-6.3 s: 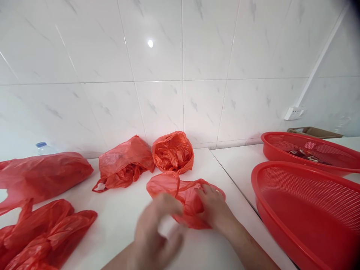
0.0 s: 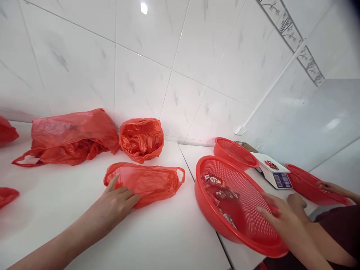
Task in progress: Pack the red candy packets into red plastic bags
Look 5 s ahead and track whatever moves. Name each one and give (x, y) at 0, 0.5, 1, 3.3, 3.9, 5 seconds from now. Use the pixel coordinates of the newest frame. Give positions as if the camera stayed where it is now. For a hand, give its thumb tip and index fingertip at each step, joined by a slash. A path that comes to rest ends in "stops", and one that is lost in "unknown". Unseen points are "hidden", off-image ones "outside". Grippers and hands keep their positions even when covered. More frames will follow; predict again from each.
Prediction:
red perforated plastic basket: (239, 204) (222, 197) stops
left hand: (134, 203)/(137, 207) (120, 190)/(119, 170) (117, 185)/(115, 168) (114, 189)/(118, 167) (108, 195)/(119, 168) (106, 193)/(110, 164)

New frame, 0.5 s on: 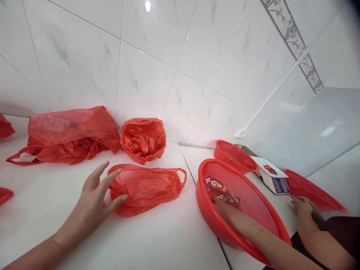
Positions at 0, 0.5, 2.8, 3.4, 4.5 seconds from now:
left hand: (121, 192)/(121, 171) (119, 187)/(117, 169) (115, 191)/(120, 167) (109, 197)/(122, 169) (106, 195)/(112, 164)

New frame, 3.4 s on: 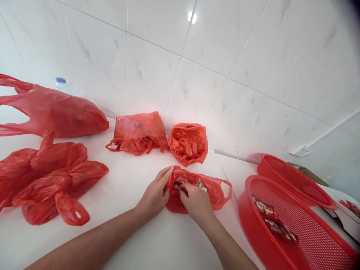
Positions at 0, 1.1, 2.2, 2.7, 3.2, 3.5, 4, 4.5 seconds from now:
red plastic bag: (197, 191) (194, 191) (201, 197) (196, 197) (185, 196) (180, 197) (183, 209) (185, 209)
left hand: (163, 189)/(175, 167) (163, 186)/(169, 162) (169, 157)/(167, 131) unknown
right hand: (182, 190)/(178, 192) (220, 207)/(235, 192) (256, 177)/(249, 164) (230, 195)/(229, 178) unknown

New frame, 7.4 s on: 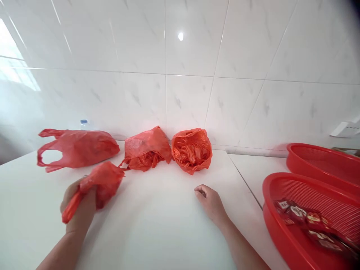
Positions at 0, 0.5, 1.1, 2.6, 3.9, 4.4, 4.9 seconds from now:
red plastic bag: (101, 186) (64, 190) stops
red plastic bag: hidden hidden hidden (182, 233) outside (191, 240) (195, 246)
left hand: (98, 186)/(93, 180) (157, 201)/(164, 187) (183, 169)/(189, 164) (186, 190)/(190, 180) (159, 249)/(179, 225) (154, 207)/(162, 194) (163, 245)/(183, 220)
right hand: (198, 192)/(195, 195) (197, 178)/(194, 172) (201, 142)/(201, 140) (237, 174)/(233, 173) (235, 217)/(235, 200) unknown

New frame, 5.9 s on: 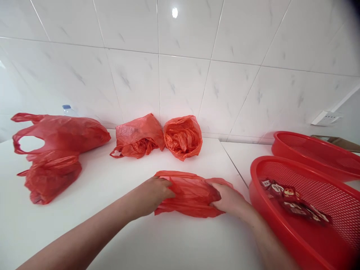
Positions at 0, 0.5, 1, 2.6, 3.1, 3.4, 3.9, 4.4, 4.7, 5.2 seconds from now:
red plastic bag: (190, 195) (186, 198) (196, 197) (194, 197) (195, 197) (197, 197) (198, 198) (193, 197) (194, 197) (195, 201)
handful of red candy packets: (294, 201) (294, 201) (294, 201) (271, 190) (266, 179) (263, 171) (255, 153) (213, 173) (209, 171) (192, 197)
left hand: (161, 202)/(174, 204) (160, 189)/(167, 178) (176, 193)/(185, 194) (170, 187)/(172, 176) (170, 187)/(171, 175) (170, 187)/(172, 176) (170, 196)/(174, 177) (170, 195)/(174, 176) (171, 197)/(174, 176) (168, 198)/(175, 177)
right hand: (214, 203)/(204, 182) (211, 192)/(201, 188) (195, 197)/(199, 179) (254, 186)/(258, 172) unknown

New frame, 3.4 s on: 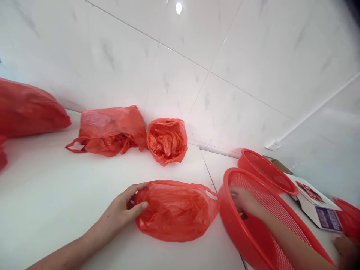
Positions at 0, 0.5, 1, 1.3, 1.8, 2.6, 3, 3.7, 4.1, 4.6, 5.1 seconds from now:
red plastic bag: (175, 211) (176, 212) (171, 210) (173, 210) (173, 215) (172, 214) (169, 212) (175, 213) (176, 218) (176, 200) (176, 209)
handful of red candy packets: (236, 185) (235, 171) (196, 185) (191, 183) (171, 210) (171, 210) (171, 210) (171, 210) (172, 207) hidden hidden
left hand: (147, 199)/(151, 185) (146, 210)/(152, 186) (146, 209)/(153, 185) (147, 211)/(153, 185) (143, 213)/(154, 186) (144, 210)/(152, 184) (146, 205)/(149, 184) (145, 207)/(155, 193) outside/(165, 224) (134, 156)/(141, 156) (151, 164)/(153, 162)

